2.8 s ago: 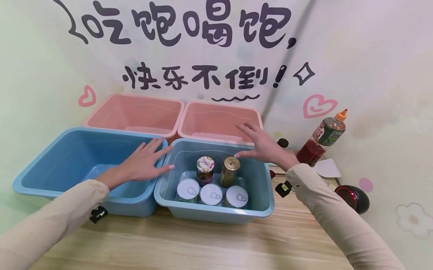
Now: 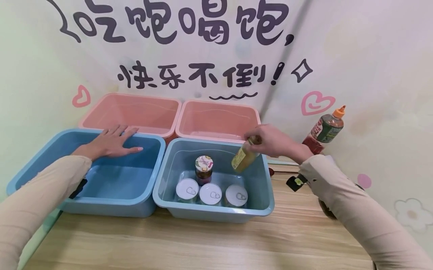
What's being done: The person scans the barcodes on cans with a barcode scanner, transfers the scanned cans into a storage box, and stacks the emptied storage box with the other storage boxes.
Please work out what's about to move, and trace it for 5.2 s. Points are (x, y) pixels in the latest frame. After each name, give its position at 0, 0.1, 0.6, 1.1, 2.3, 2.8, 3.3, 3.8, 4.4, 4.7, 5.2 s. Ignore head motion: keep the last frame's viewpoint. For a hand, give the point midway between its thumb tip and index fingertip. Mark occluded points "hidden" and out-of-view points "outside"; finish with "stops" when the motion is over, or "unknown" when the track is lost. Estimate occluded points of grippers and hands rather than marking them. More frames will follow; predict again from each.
gold-lidded jar with yellow contents: (245, 155) (249, 153) (269, 148) (291, 148) (322, 180) (328, 190) (330, 184) (319, 158) (290, 134) (275, 123) (242, 109)
right hand: (245, 147) (249, 144) (271, 134) (296, 139) (332, 165) (341, 176) (342, 169) (326, 144) (294, 117) (274, 106) (242, 95)

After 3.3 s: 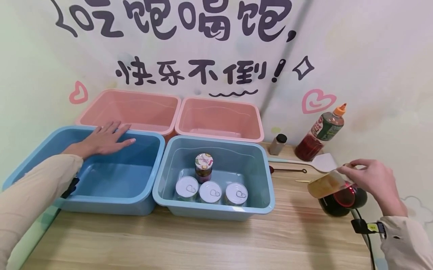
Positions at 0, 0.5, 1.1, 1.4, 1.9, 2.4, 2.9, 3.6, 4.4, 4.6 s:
gold-lidded jar with yellow contents: (329, 182) (319, 157) (291, 133) (275, 121) (242, 108) (214, 103) (194, 101) (173, 99) (168, 106) (167, 109)
right hand: (341, 168) (326, 143) (295, 115) (275, 104) (242, 93) (210, 88) (189, 84) (169, 84) (164, 92) (164, 95)

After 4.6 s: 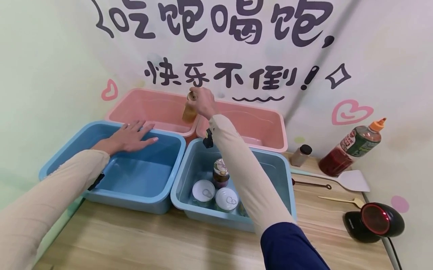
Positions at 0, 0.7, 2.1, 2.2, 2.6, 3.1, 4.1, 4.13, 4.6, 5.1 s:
gold-lidded jar with yellow contents: (190, 110) (188, 114) (188, 119) stops
right hand: (188, 97) (185, 101) (183, 108) (183, 109) (182, 110) (182, 112) (183, 116) (183, 116) (183, 118) (185, 107)

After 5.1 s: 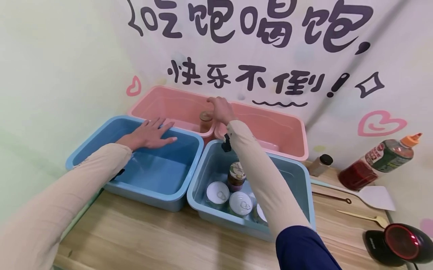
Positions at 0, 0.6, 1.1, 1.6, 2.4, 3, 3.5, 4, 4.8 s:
jar with floral lid and purple label: (236, 177) (236, 177) (236, 177) (236, 177) (237, 178) (237, 177) (241, 177) (258, 171) (308, 171)
right hand: (204, 108) (210, 111) (226, 137) (235, 168) (229, 175) (230, 173) (234, 171) (251, 161) (303, 158)

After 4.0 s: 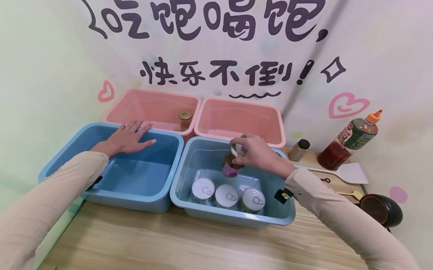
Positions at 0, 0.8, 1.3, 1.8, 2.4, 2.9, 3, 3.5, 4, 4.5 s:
jar with floral lid and purple label: (234, 161) (277, 155) (312, 164) (347, 183) (359, 203) (361, 206) (363, 205) (368, 205) (369, 205) (364, 188)
right hand: (230, 153) (277, 144) (320, 151) (359, 172) (379, 191) (383, 198) (384, 197) (387, 193) (386, 195) (378, 179)

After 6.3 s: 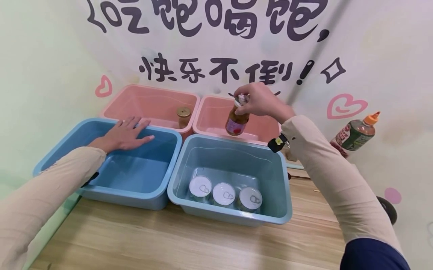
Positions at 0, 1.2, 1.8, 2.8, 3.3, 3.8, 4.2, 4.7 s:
jar with floral lid and purple label: (238, 117) (186, 106) (181, 115) (178, 120) (178, 121) stops
right hand: (234, 105) (180, 93) (174, 107) (170, 120) (171, 120) (172, 120) (173, 123) (175, 125)

